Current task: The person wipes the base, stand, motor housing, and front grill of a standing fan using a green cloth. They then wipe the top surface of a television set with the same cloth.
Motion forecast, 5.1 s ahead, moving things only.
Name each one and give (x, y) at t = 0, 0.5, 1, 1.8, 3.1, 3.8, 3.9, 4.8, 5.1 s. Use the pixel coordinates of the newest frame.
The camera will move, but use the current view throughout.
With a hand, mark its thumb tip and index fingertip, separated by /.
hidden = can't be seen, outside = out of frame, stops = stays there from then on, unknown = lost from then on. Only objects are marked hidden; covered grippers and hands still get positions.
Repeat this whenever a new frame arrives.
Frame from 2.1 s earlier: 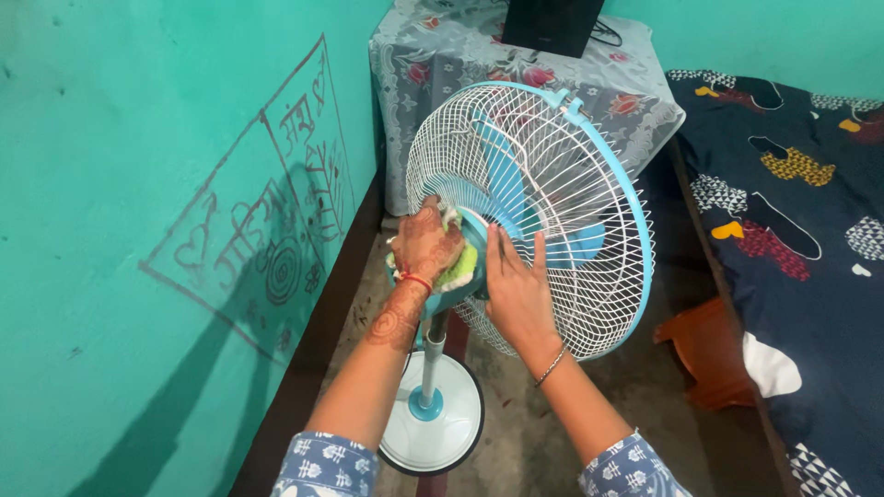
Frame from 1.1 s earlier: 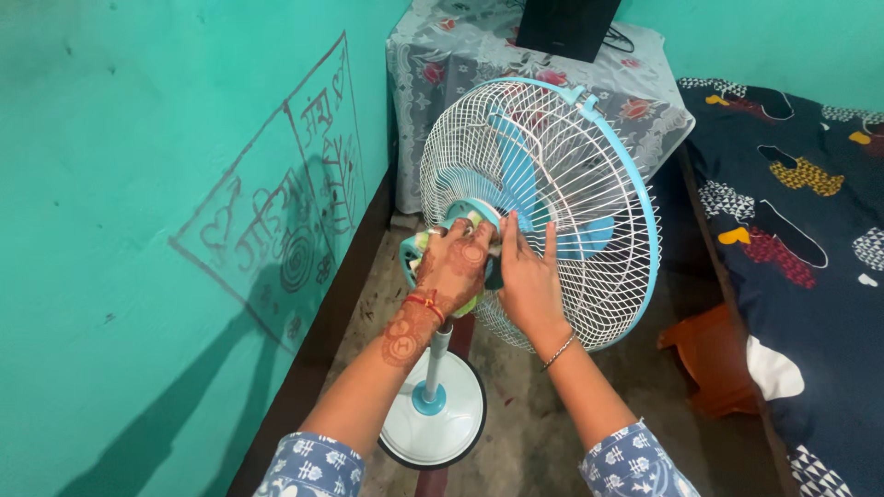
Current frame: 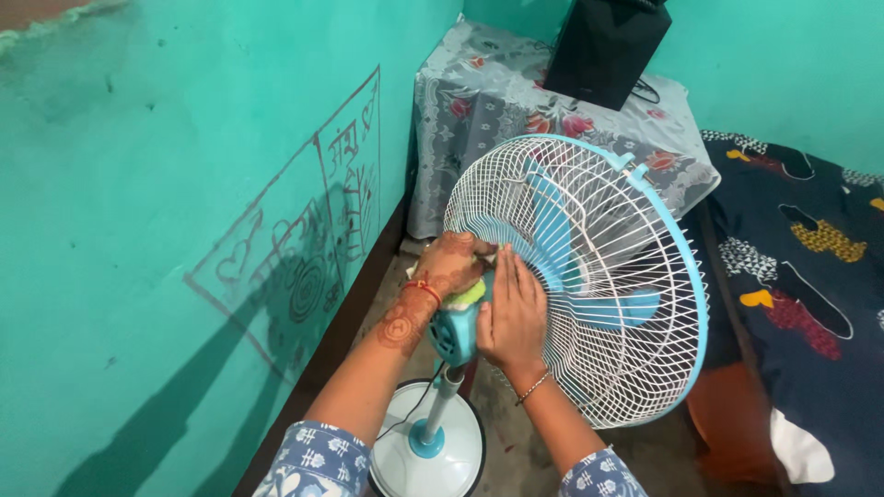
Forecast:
green and white cloth: (467, 290) (463, 278) (458, 280) (446, 289) (541, 331) (532, 342) (531, 343) (483, 370) (478, 362)
left hand: (483, 263)/(494, 246) (476, 260)/(476, 247) (471, 261)/(459, 257) (456, 275)/(457, 276) (497, 309)/(499, 285) (491, 315)/(495, 287) (491, 316)/(495, 288) (479, 306)/(489, 288) (467, 298)/(477, 286)
right hand: (485, 303)/(506, 252) (486, 302)/(509, 250) (487, 301)/(505, 251) (489, 304)/(508, 255) (509, 355)/(536, 320) (488, 354)/(531, 327) (488, 356)/(531, 329) (489, 371)/(518, 345) (478, 354)/(512, 333)

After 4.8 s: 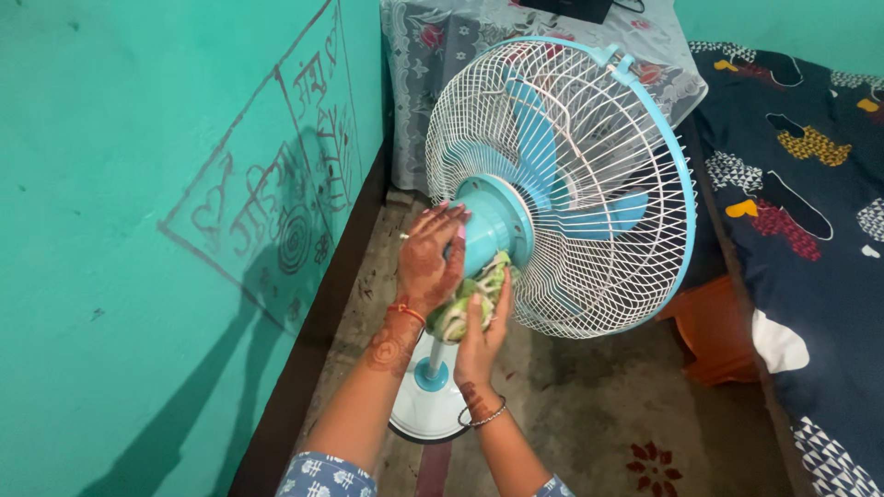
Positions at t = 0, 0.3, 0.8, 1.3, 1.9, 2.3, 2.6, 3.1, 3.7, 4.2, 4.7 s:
green and white cloth: (470, 300) (464, 292) (487, 251) (460, 228) (438, 207) (456, 208) (435, 217) (439, 217) (471, 205) (472, 192) (444, 207)
left hand: (459, 232)/(468, 213) (445, 225)/(455, 212) (436, 222)/(452, 212) (412, 225)/(408, 196) (415, 221)/(393, 191) (377, 211)/(387, 189) (369, 214)/(368, 190) (385, 237)/(377, 200) (490, 212)/(473, 180) (486, 190)/(465, 190) (468, 181)/(451, 187)
right hand: (475, 300)/(504, 272) (463, 284)/(497, 261) (454, 279)/(484, 242) (445, 263)/(448, 222) (428, 221)/(429, 195) (425, 236)/(417, 208) (426, 243)/(405, 225) (432, 205)/(438, 192) (504, 201)/(497, 166) (487, 221)/(498, 171) (475, 213)/(474, 175)

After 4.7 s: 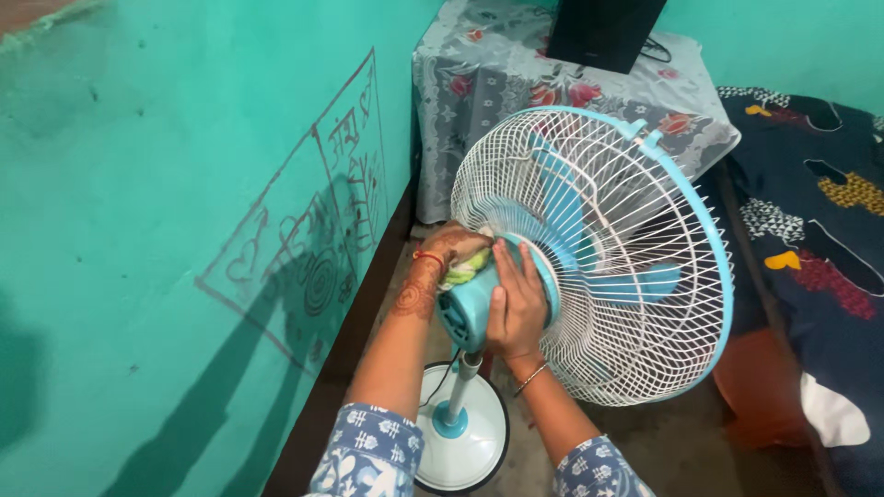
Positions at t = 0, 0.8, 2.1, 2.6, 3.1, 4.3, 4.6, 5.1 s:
green and white cloth: (467, 264) (421, 326) (444, 286) (432, 285) (448, 324) (483, 356) (484, 361) (520, 401)
left hand: (491, 240)/(474, 243) (427, 297)/(421, 306) (440, 268)/(439, 264) (432, 270)/(428, 269) (434, 295)/(433, 303) (478, 333)/(465, 316) (484, 340)/(477, 332) (516, 374)/(497, 362)
right hand: (499, 286)/(498, 246) (488, 289)/(477, 263) (483, 272)/(476, 255) (485, 276)/(478, 257) (485, 278)/(477, 262) (495, 282)/(486, 262) (505, 332)/(508, 290) (519, 362)/(511, 356)

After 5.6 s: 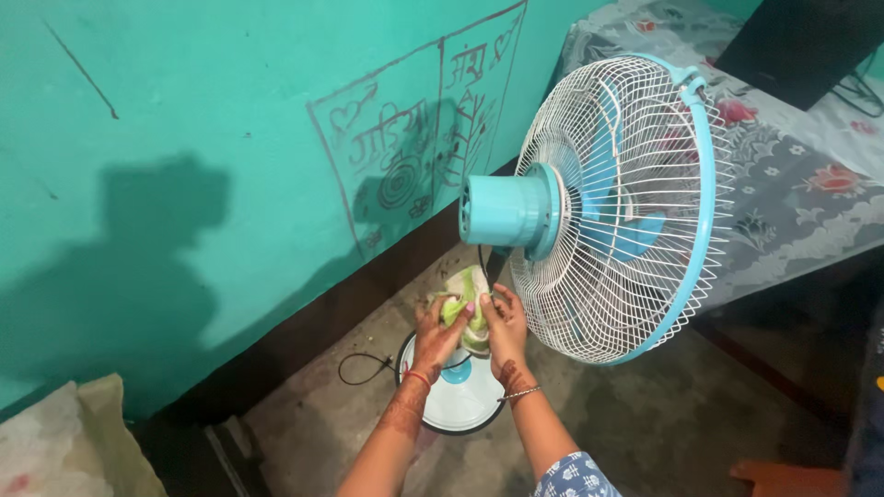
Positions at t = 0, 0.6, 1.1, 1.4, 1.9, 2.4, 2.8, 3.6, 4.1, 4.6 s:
green and white cloth: (467, 306) (445, 274) (485, 273) (490, 278) (481, 281) (462, 296) (458, 314) (436, 343) (439, 334) (417, 347)
black power cord: (376, 360) (480, 345) (478, 344) (473, 346) (462, 341) (469, 278) (475, 270) (463, 274) (459, 274) (448, 280)
left hand: (471, 309)/(453, 294) (404, 279)/(415, 277) (476, 261)/(475, 246) (473, 249)/(476, 246) (466, 264)/(473, 259) (454, 285)/(461, 276) (450, 300)/(456, 298) (425, 328)/(428, 317) (428, 317)/(427, 305) (401, 331)/(409, 315)
right hand: (485, 299)/(494, 285) (486, 298)/(482, 296) (477, 299)/(473, 307) (473, 307)/(467, 315) (468, 315)/(469, 312) (490, 284)/(493, 280) (460, 273)/(459, 276) (456, 277)/(452, 279) (452, 269)/(450, 277) (454, 268)/(445, 279)

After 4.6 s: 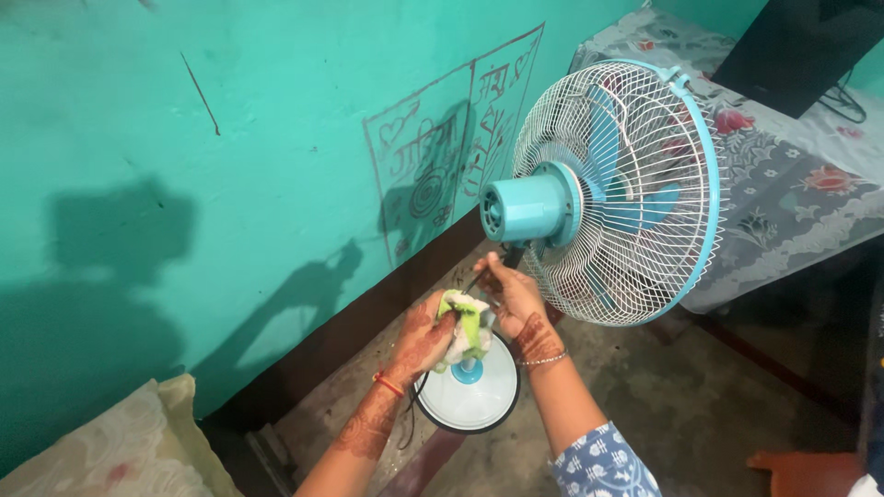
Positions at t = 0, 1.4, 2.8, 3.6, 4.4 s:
green and white cloth: (464, 327) (469, 298) (447, 298) (443, 305) (434, 306)
black power cord: (474, 282) (483, 245) (506, 232) (512, 230) (492, 232)
left hand: (450, 313)/(455, 300) (455, 289)/(459, 276) (435, 289)/(443, 269) (430, 292)/(436, 276) (420, 294)/(424, 278)
right hand: (492, 258)/(484, 269) (496, 225)/(483, 229) (487, 232)/(470, 239) (489, 237)/(471, 236) (473, 237)/(457, 244)

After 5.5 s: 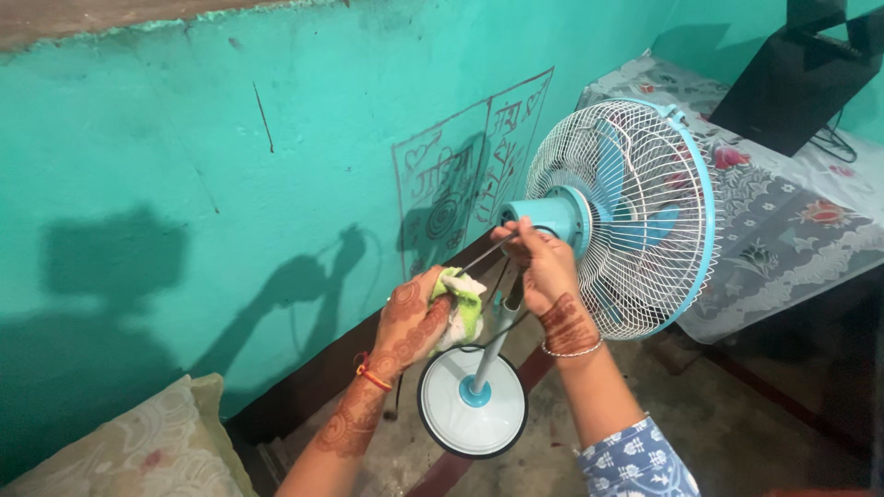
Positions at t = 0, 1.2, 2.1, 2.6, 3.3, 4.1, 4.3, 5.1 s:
green and white cloth: (460, 304) (458, 303) (453, 297) (445, 312) (457, 312) (413, 269) (464, 288) (478, 277)
black power cord: (497, 246) (488, 249) (475, 322) (481, 247) (488, 239) (498, 250) (522, 237) (540, 241)
left hand: (443, 298)/(450, 282) (445, 291)/(449, 278) (441, 288)/(446, 274) (431, 301)/(436, 284) (442, 303)/(449, 288) (401, 278)/(390, 243) (457, 291)/(446, 255) (464, 247)/(471, 240)
right hand: (526, 222)/(511, 229) (507, 235)/(490, 239) (469, 252)/(459, 259) (537, 204)/(532, 212) (514, 209)/(505, 213) (524, 231)/(521, 212) (516, 232)/(509, 217) (587, 211)/(601, 216)

